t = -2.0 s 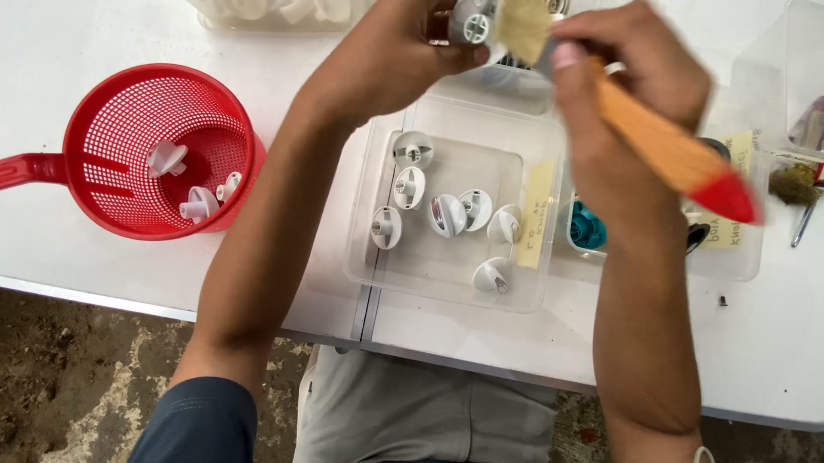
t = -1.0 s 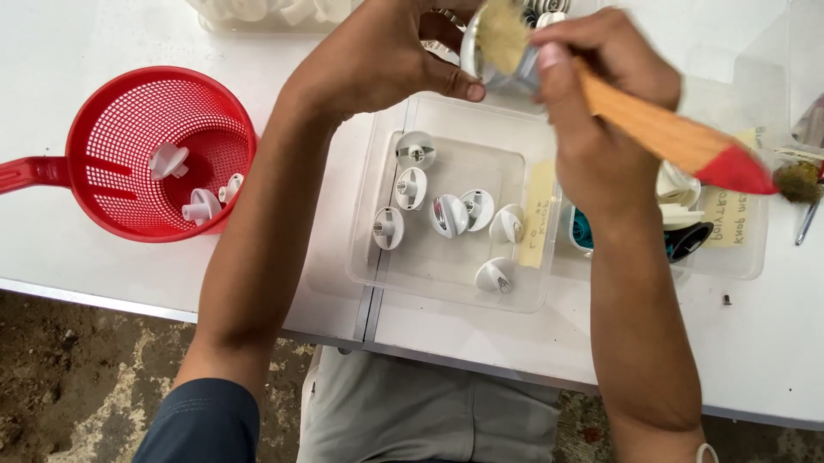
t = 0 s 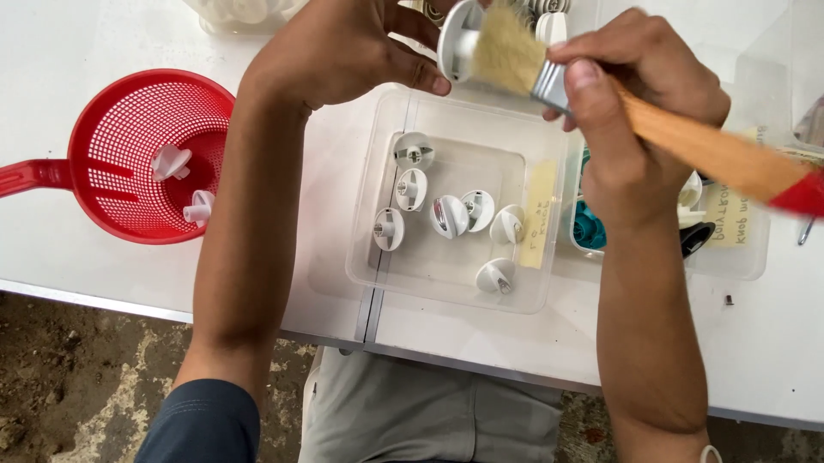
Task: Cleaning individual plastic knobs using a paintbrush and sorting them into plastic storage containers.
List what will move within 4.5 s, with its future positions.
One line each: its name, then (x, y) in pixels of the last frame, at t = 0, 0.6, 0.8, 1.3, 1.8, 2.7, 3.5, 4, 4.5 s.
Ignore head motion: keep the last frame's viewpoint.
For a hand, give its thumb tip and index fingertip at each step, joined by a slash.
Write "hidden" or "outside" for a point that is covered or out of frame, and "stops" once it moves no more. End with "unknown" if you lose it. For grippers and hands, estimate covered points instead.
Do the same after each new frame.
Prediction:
wooden paintbrush with red tip: (654, 126) (633, 137) (652, 130) (688, 101) (680, 111) (639, 125) (682, 132) (699, 108) (685, 111)
white plastic knob: (460, 41) (458, 68) (456, 75) (463, 75) (465, 98) (479, 20) (476, 26) (492, 37) (505, 38)
left hand: (450, 94)/(467, 5) (440, 111)/(495, 44) (436, 108)/(479, 89) (437, 68)/(444, 107) (440, 95)/(453, 117) (480, 74)/(453, 20) (475, 84)/outside (494, 86)/(512, 1) (509, 107)/outside
right hand: (584, 59)/(560, 56) (538, 80)/(526, 81) (547, 103)/(527, 106) (611, 66)/(584, 58) (580, 100)/(553, 95) (559, 53)/(541, 44) (606, 69)/(574, 56) (616, 55)/(587, 48) (621, 29)/(596, 23)

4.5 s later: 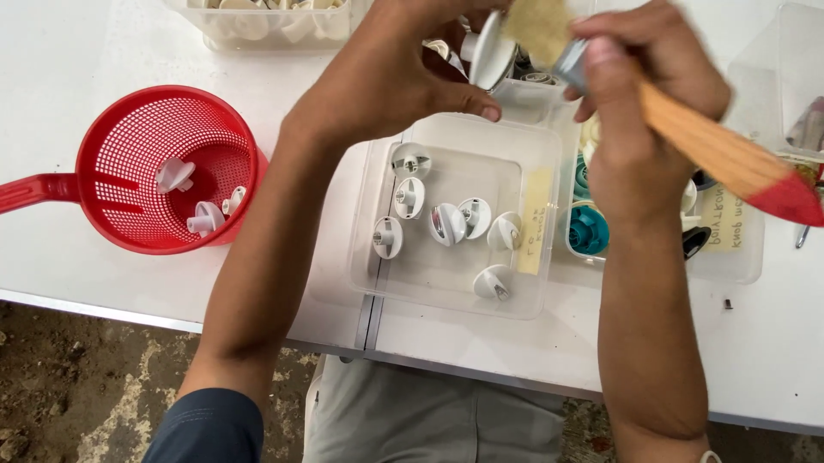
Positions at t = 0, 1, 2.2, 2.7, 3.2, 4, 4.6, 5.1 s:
wooden paintbrush with red tip: (667, 118) (621, 135) (634, 129) (664, 121) (607, 100) (625, 103) (686, 107) (681, 113)
white plastic knob: (492, 51) (508, 199) stops
white plastic knob with chrome strip: (175, 176) (175, 176) (210, 97) (466, 23) (479, 35) (493, 20) (490, 70) (483, 61)
bluish-white knob with chrome strip: (206, 220) (206, 220) (196, 139) (436, 75) (438, 68) (453, 67) (440, 113) (439, 110)
left hand: (500, 116)/(512, 10) (235, 132)/(197, 128) (191, 115)/(227, 67) (458, 40)/(456, 20) (438, 33)/(484, 7) (474, 17)/(477, 42) (476, 79)/(501, 56) (469, 72)/(496, 29)
right hand: (602, 41)/(579, 36) (507, 115)/(486, 128) (511, 101)/(489, 111) (584, 38)/(564, 33) (529, 40)/outside (549, 36)/outside (568, 67)/(562, 73) (584, 45)/(574, 47)

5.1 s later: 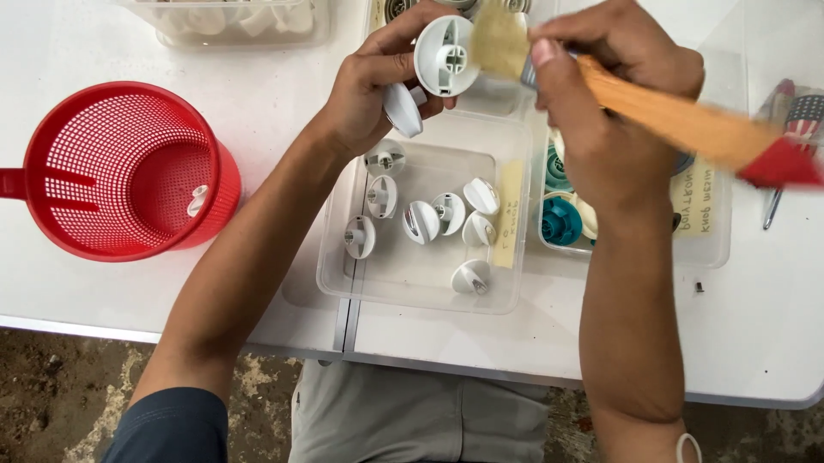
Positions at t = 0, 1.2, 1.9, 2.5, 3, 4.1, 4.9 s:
wooden paintbrush with red tip: (644, 107) (573, 162) (551, 149) (524, 142) (522, 126) (553, 137) (591, 112)
white plastic knob with chrome strip: (447, 57) (440, 59) (431, 56) (423, 46) (431, 52) (444, 47) (437, 48)
bluish-white knob with chrome strip: (403, 109) (407, 101) (403, 100) stops
left hand: (434, 68)/(461, 22) (419, 50)/(449, 52) (413, 43)/(439, 48) (408, 39)/(430, 42) (415, 41)/(434, 50) (423, 52)/(450, 32) (415, 51)/(446, 34)
right hand: (545, 39)/(536, 41) (484, 89)/(479, 106) (478, 94)/(474, 111) (461, 99)/(457, 112) (453, 108)/(451, 118) (469, 92)/(465, 105) (500, 61)/(493, 70)

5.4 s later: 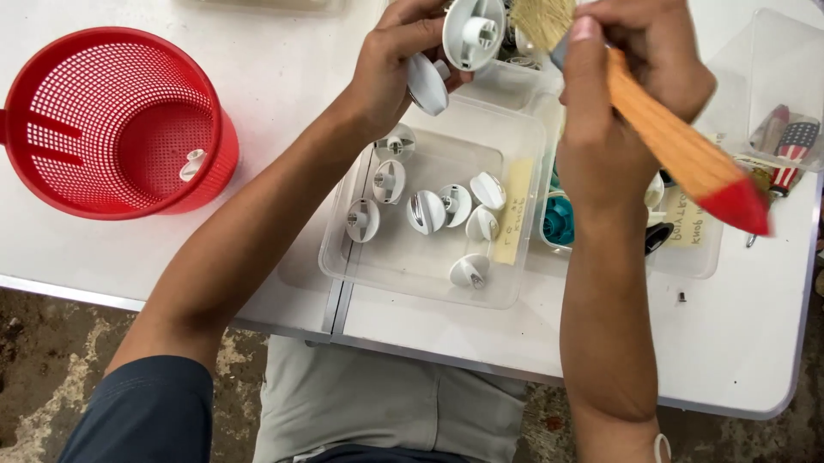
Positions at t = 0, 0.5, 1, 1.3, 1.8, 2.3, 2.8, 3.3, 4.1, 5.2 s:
wooden paintbrush with red tip: (641, 116) (600, 112) (582, 130) (566, 131) (563, 136) (570, 129) (580, 130) (598, 142) (562, 138) (611, 117)
white plastic knob with chrome strip: (474, 31) (474, 25) (472, 26) (471, 24) (471, 20) (465, 16) (465, 17) (468, 16) (469, 22) (476, 22)
left hand: (459, 37)/(467, 33) (453, 27)/(468, 6) (455, 27)/(469, 30) (459, 33)/(462, 41) (450, 16)/outside (449, 19)/outside (449, 22)/outside (448, 24)/outside (452, 24)/(480, 5) (457, 22)/(480, 4)
right hand: (587, 15)/(578, 23) (530, 35)/(526, 42) (499, 73)/(497, 85) (498, 61)/(495, 60) (497, 72)/(493, 82) (509, 82)/(507, 96) (520, 70)/(512, 79) (520, 67)/(516, 75) (512, 73)/(507, 79) (514, 79)/(509, 90)

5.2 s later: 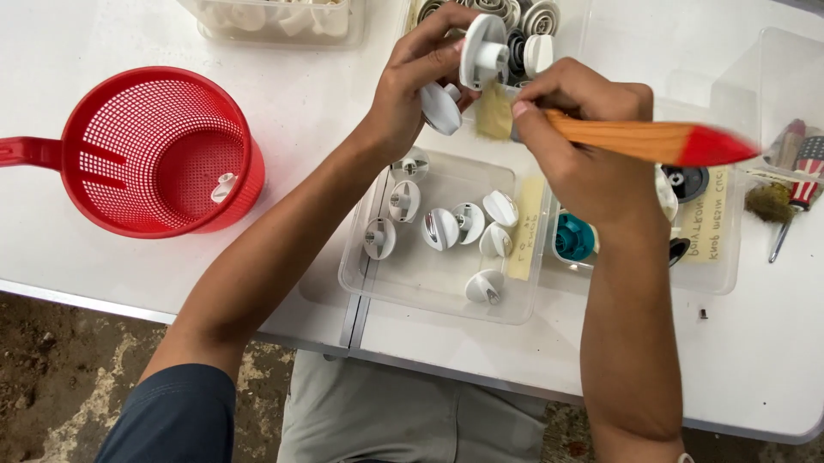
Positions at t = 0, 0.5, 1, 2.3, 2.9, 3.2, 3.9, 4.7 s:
wooden paintbrush with red tip: (615, 136) (646, 131) (650, 155) (590, 144) (623, 111) (581, 122) (623, 131) (631, 123)
white plastic knob with chrome strip: (484, 53) (491, 36) (482, 66) (477, 72) (481, 59) (503, 72) (497, 33) (480, 43)
bluish-white knob with chrome strip: (440, 108) (444, 98) (439, 112) (438, 94) (433, 88) (446, 109) (432, 93) (418, 88)
left hand: (467, 53)/(488, 36) (478, 29)/(488, 15) (477, 58)/(476, 51) (489, 25)/(452, 64) (475, 17)/(456, 54) (493, 44)/(496, 54) (477, 22)/(485, 32) (470, 30)/(467, 30)
right hand: (521, 103)/(517, 113) (537, 88)/(531, 101) (567, 83)/(553, 82) (527, 92)/(518, 85) (560, 57)/(561, 24) (510, 82)/(541, 20) (540, 101)/(510, 103) (537, 103)/(507, 114)

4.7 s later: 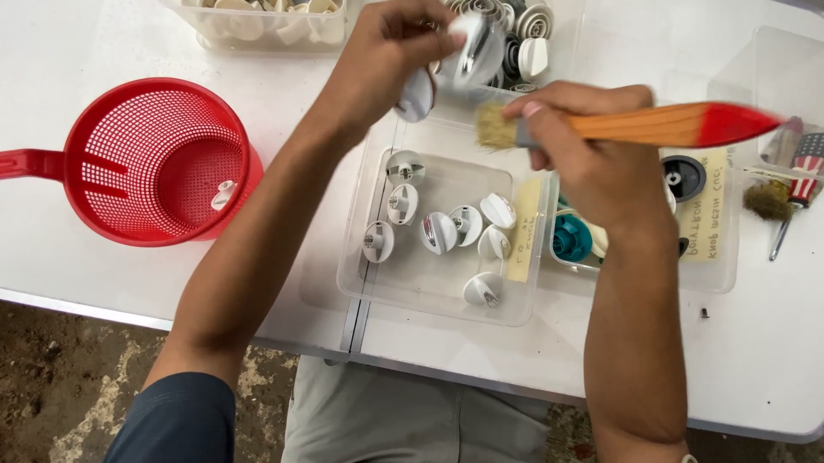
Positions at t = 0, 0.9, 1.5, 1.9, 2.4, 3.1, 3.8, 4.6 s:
wooden paintbrush with red tip: (624, 126) (528, 165) (556, 159) (578, 158) (579, 157) (586, 154) (620, 155) (603, 160)
white plastic knob with chrome strip: (472, 50) (442, 192) stops
bluish-white knob with chrome strip: (415, 94) (448, 71) (455, 96) (457, 104) (462, 115) (458, 113) (452, 88) (447, 79)
left hand: (465, 37)/(462, 37) (451, 24)/(466, 15) outside/(484, 42) (433, 9)/(479, 50) (465, 45)/(488, 72) (463, 54)/(473, 85) (469, 51)/(472, 56) (446, 44)/(441, 47)
right hand: (531, 108)/(502, 118) (471, 114)/(465, 92) (490, 116)/(478, 99) (504, 114)/(491, 112) (500, 118)/(486, 117) (506, 107)/(490, 105) (534, 91)/(521, 85) (527, 91)/(513, 86)

